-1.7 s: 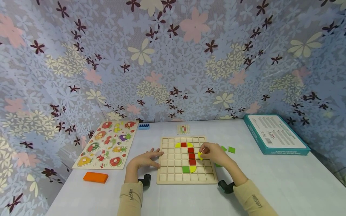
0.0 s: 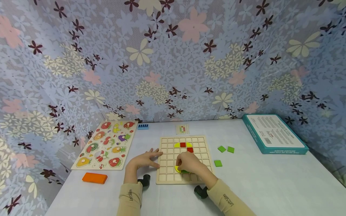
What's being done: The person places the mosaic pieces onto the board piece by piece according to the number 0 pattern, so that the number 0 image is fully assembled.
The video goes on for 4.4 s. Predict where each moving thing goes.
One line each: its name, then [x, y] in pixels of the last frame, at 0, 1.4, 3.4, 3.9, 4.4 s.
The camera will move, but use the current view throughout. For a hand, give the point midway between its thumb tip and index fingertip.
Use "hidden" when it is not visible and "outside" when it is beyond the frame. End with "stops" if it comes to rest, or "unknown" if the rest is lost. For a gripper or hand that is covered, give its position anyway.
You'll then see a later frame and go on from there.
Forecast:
green square tile: [218, 163] hidden [218, 156] [211, 152] [200, 151]
right hand: [182, 168] [202, 156] [221, 157] [214, 152] [202, 150]

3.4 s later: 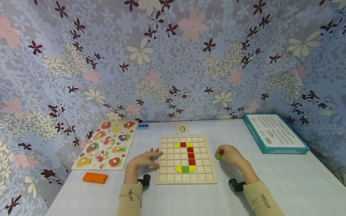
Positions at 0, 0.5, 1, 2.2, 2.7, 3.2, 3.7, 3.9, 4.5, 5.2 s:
green square tile: [218, 156] [211, 152] [200, 151] [178, 158] [177, 162] stops
right hand: [221, 156] [214, 151] [203, 150] [182, 155] [182, 158] [182, 160] [182, 160] [184, 156] [196, 147] [217, 145]

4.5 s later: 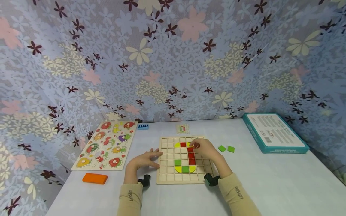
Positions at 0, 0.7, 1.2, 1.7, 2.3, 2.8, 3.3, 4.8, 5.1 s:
green square tile: [222, 148] [221, 148] [221, 148] [221, 150] [216, 147] [204, 144] [192, 148] [177, 156] [177, 156]
right hand: [196, 147] [217, 145] [225, 148] [224, 149] [219, 146] [207, 143] [196, 147] [182, 153] [182, 154]

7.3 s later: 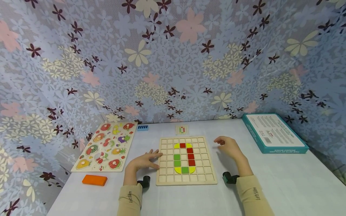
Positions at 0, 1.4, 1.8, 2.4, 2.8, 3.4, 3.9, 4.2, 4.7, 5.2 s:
green square tile: hidden [226, 147] [219, 145] [204, 143] [193, 144] [183, 147] [177, 150] stops
right hand: [220, 144] [229, 146] [222, 144] [207, 141] [197, 142] [188, 144] [182, 147] stops

